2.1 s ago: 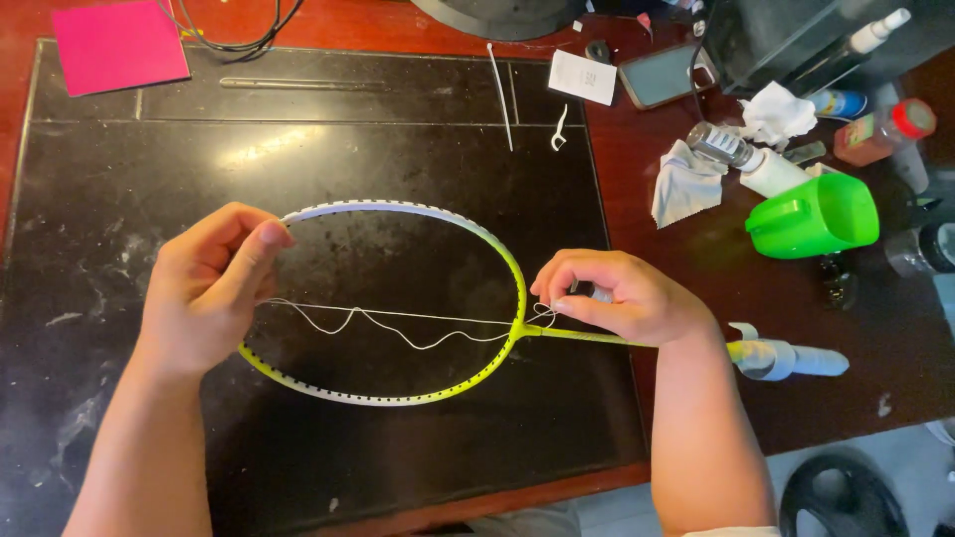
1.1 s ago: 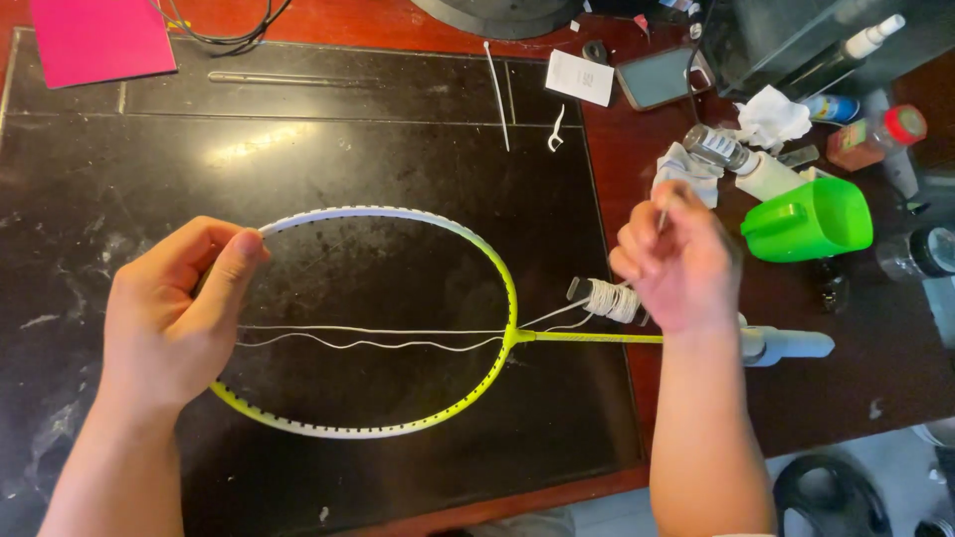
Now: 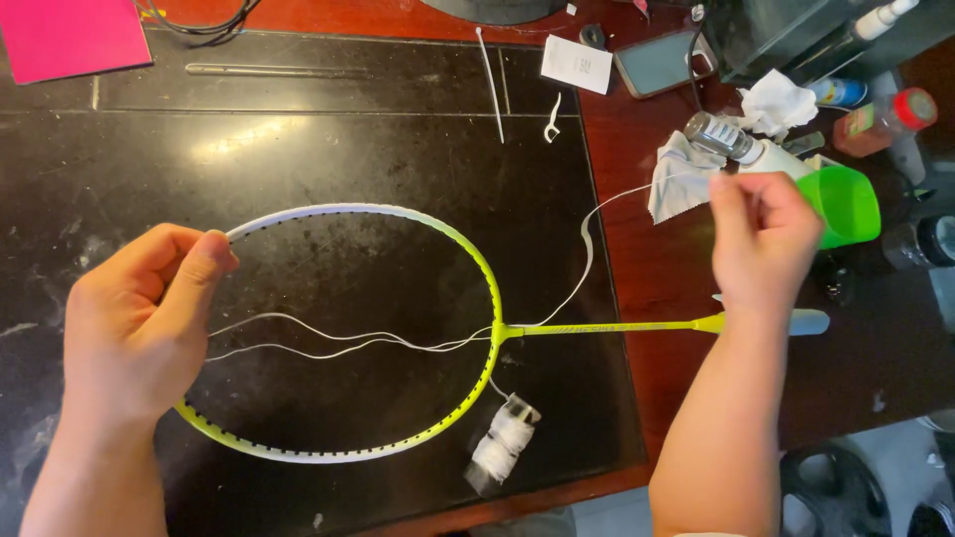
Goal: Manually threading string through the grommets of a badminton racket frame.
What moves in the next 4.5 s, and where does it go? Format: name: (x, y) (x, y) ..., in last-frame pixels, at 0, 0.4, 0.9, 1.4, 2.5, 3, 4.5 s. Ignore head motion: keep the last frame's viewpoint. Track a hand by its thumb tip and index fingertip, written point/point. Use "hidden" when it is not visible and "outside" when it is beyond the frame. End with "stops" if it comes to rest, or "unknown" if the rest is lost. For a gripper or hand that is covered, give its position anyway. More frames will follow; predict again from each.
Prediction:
yellow and white badminton racket: (501, 331) (499, 330) (492, 298) (492, 302) (494, 308) (487, 311) (486, 314)
white racket string: (463, 342) (452, 342) (455, 301) (523, 288) (513, 290) (573, 288) (550, 274)
spool wound with white string: (503, 443) (505, 453) (504, 444) (442, 278) (327, 189) (452, 312) (475, 382)
left hand: (215, 242)/(226, 265) (212, 241)/(219, 260) (193, 237)/(208, 260) (169, 249)/(192, 274) (193, 262)/(204, 307) (177, 262)/(190, 310) (170, 271)/(181, 319)
right hand: (718, 186)/(723, 200) (537, 346)/(555, 315) (574, 249)/(582, 249) (809, 174)/(813, 176) (608, 227)/(611, 228) (822, 186)/(838, 174) (725, 205)/(760, 161)

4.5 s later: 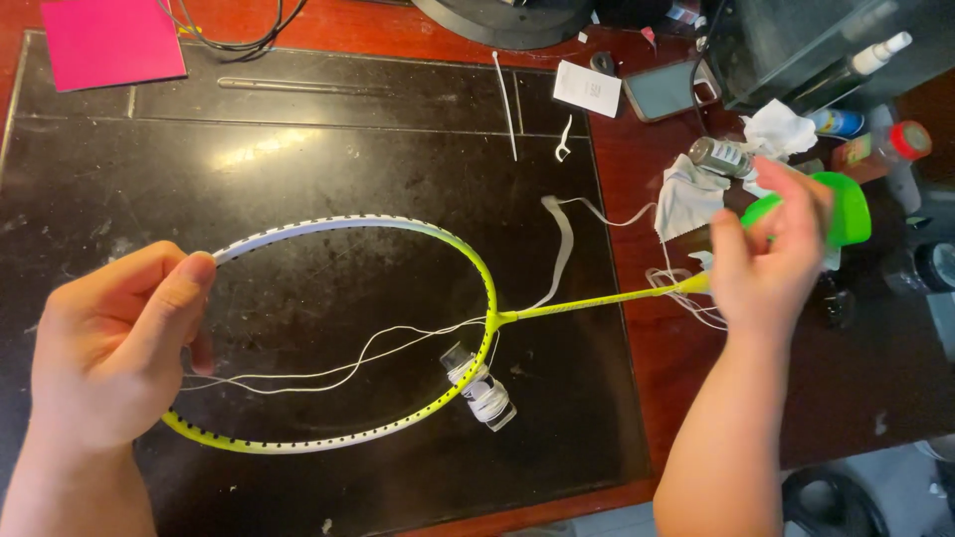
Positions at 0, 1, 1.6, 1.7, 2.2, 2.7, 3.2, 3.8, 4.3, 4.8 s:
yellow and white badminton racket: (495, 318) (495, 317) (493, 321) (492, 320) (490, 318) (492, 319) (464, 316) (471, 321) (473, 319) (479, 318)
white racket string: (555, 283) (548, 280) (568, 280) (562, 287) (527, 273) (555, 280) (602, 288) (504, 366) (503, 350) (550, 293)
spool wound with white string: (480, 388) (504, 315) (488, 300) (473, 299) (479, 290) (474, 298) (497, 274) (508, 281) (508, 281) (471, 344)
left hand: (199, 267)/(205, 315) (200, 267)/(204, 321) (198, 267)/(197, 324) (196, 265)/(193, 323) (197, 264)/(197, 319) (192, 265)/(197, 317) (137, 258)/(145, 312) (149, 266)/(160, 323) (161, 265)/(167, 319) (169, 270)/(172, 316)
right hand: (721, 220)/(754, 179) (696, 202)/(707, 200) (651, 285)/(656, 269) (661, 313)/(662, 302) (495, 332)/(502, 296) (711, 196)/(712, 201) outside (538, 321)/(535, 291) (537, 296)/(536, 287) (865, 223)/(867, 214)

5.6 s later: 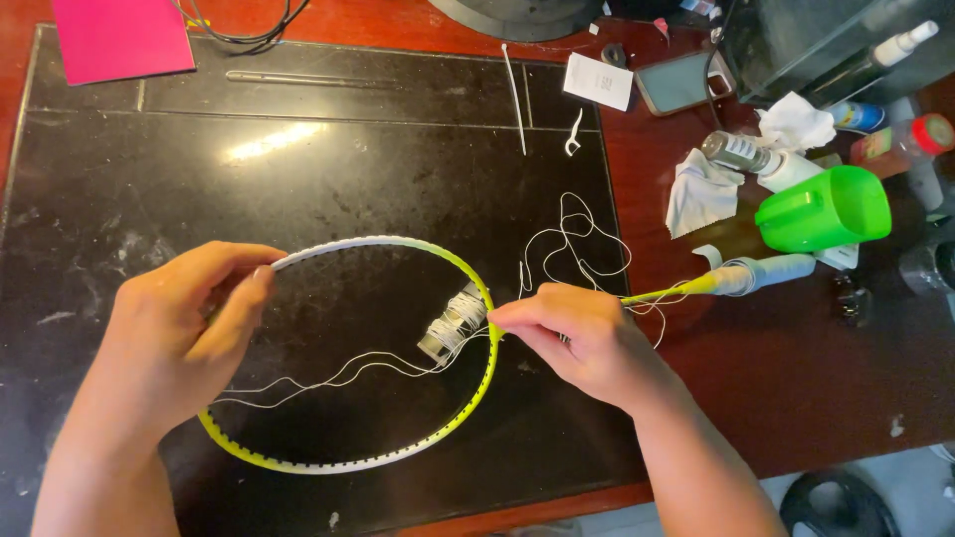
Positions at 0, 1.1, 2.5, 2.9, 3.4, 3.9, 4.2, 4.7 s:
yellow and white badminton racket: (495, 328) (500, 331) (504, 331) (504, 333) (502, 332) (504, 343) stops
white racket string: (530, 272) (528, 268) (524, 267) (527, 251) (531, 249) (537, 261) (414, 351) (456, 337)
left hand: (262, 278)/(268, 261) (264, 275)/(268, 260) (265, 282)/(273, 261) (263, 279)/(274, 262) (405, 324)/(407, 309) (482, 351)/(474, 346) (198, 306)/(220, 328) (487, 380)/(491, 349)
right hand: (513, 331)/(504, 317) (519, 319)/(514, 291) (512, 325)/(512, 302) (514, 320)/(507, 298) (503, 318)/(525, 309) (507, 329)/(521, 312) (510, 332)/(515, 312) (503, 336)/(511, 318)

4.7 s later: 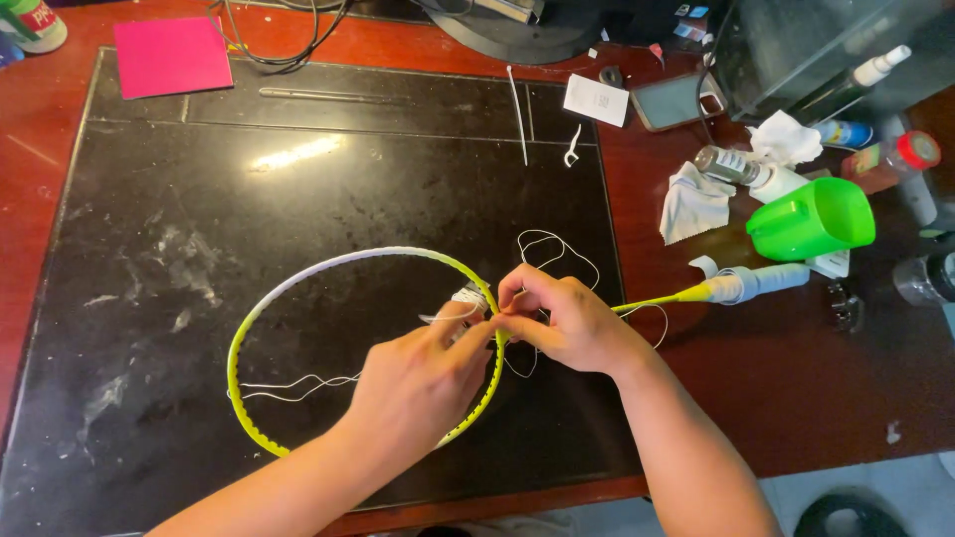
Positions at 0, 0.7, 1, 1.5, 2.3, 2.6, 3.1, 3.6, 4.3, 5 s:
yellow and white badminton racket: (501, 331) (499, 338) (498, 337) (495, 339) (486, 351) (487, 349) (491, 356) (490, 354) (489, 350) (484, 343)
white racket string: (455, 315) (362, 281) (358, 312) (398, 300) (404, 306) (405, 306) (416, 317) (421, 319) (424, 311) (420, 305)
spool wound with white string: (469, 300) (469, 300) (469, 300) (469, 300) (469, 300) (469, 300) (469, 300) (460, 289) (539, 220) (539, 220)
left hand: (483, 356)/(487, 327) (129, 230)/(128, 231) (255, 255)/(244, 226) (445, 341)/(446, 326) (344, 283)/(341, 275) (340, 282)/(334, 279) (354, 287)/(348, 271) (356, 289)/(345, 281) (354, 280)/(348, 268) (352, 270)/(342, 263)
right hand: (501, 323)/(509, 307) (497, 344)/(499, 305) (495, 341)/(487, 308) (491, 342)/(485, 306) (493, 363)/(485, 336) (503, 352)/(492, 344) (507, 321)/(502, 318) (482, 315)/(462, 282) (523, 200)/(534, 170) (507, 338)/(492, 337)

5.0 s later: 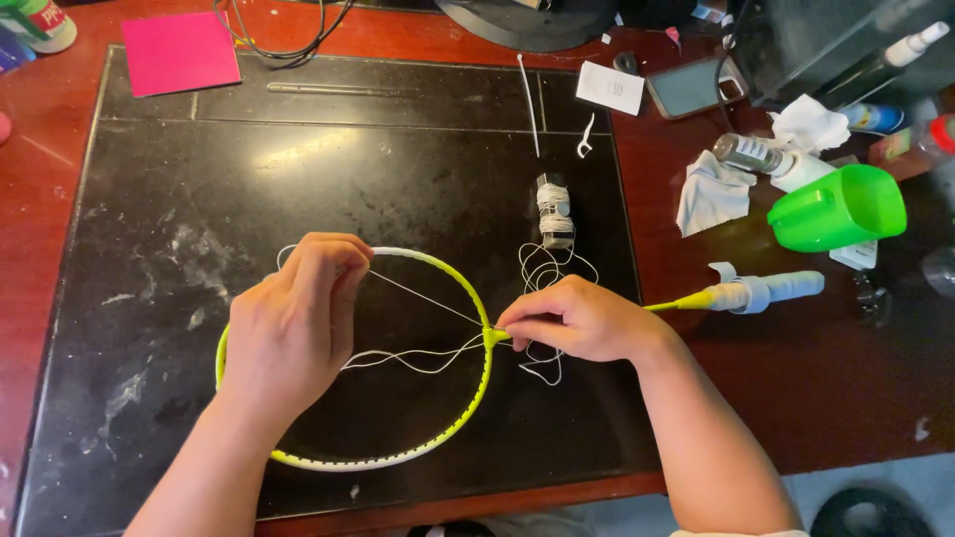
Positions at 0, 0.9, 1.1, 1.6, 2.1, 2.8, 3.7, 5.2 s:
yellow and white badminton racket: (491, 337) (484, 333) (486, 326) (493, 326) (500, 331) (511, 358) (517, 358) (506, 347)
white racket string: (425, 300) (416, 316) (409, 318) (413, 301) (460, 302) (477, 339) (401, 294) (451, 303)
left hand: (356, 265)/(346, 258) (329, 313)/(334, 295) (303, 328)/(312, 307) (349, 280)/(335, 255) (475, 342)/(476, 323) (461, 343)/(454, 327) (343, 297)/(339, 269) (416, 296)/(411, 289)
right hand: (514, 333)/(499, 331) (521, 292)/(522, 301) (518, 299)/(521, 304) (504, 316)/(502, 313) (509, 324)/(509, 320) (505, 348)/(515, 344) (510, 352)/(520, 342) (520, 334)/(510, 349)

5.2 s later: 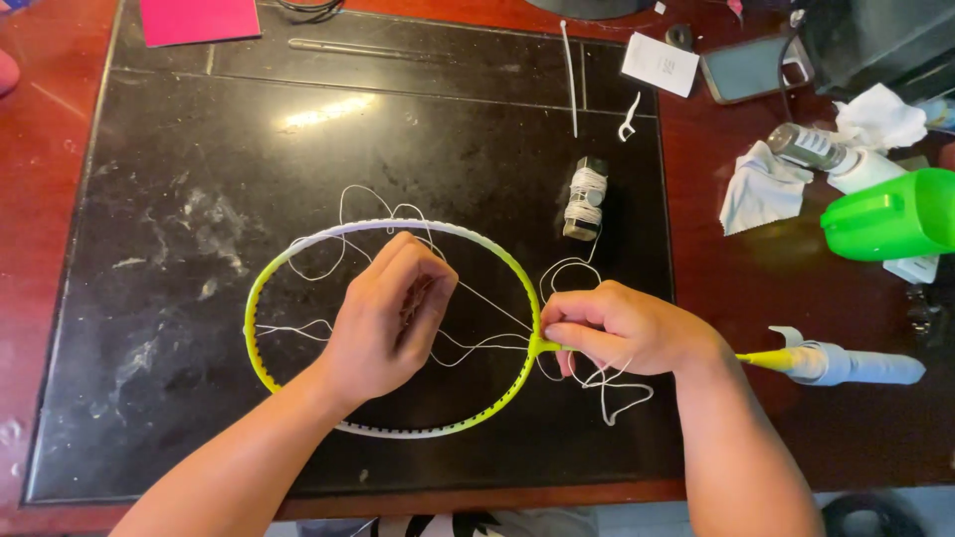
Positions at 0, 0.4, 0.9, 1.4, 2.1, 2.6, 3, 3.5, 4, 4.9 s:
white racket string: (485, 300) (466, 292) (389, 264) (407, 274) (428, 287) (442, 299) (355, 268) (402, 270) (393, 269) (445, 280)
left hand: (446, 288)/(442, 281) (406, 260)/(399, 262) (176, 158)/(167, 179) unknown
right hand: (554, 333)/(541, 347) (547, 331)/(535, 341) (543, 355)/(532, 347) (550, 353)/(540, 341) (543, 360)/(530, 344) stops

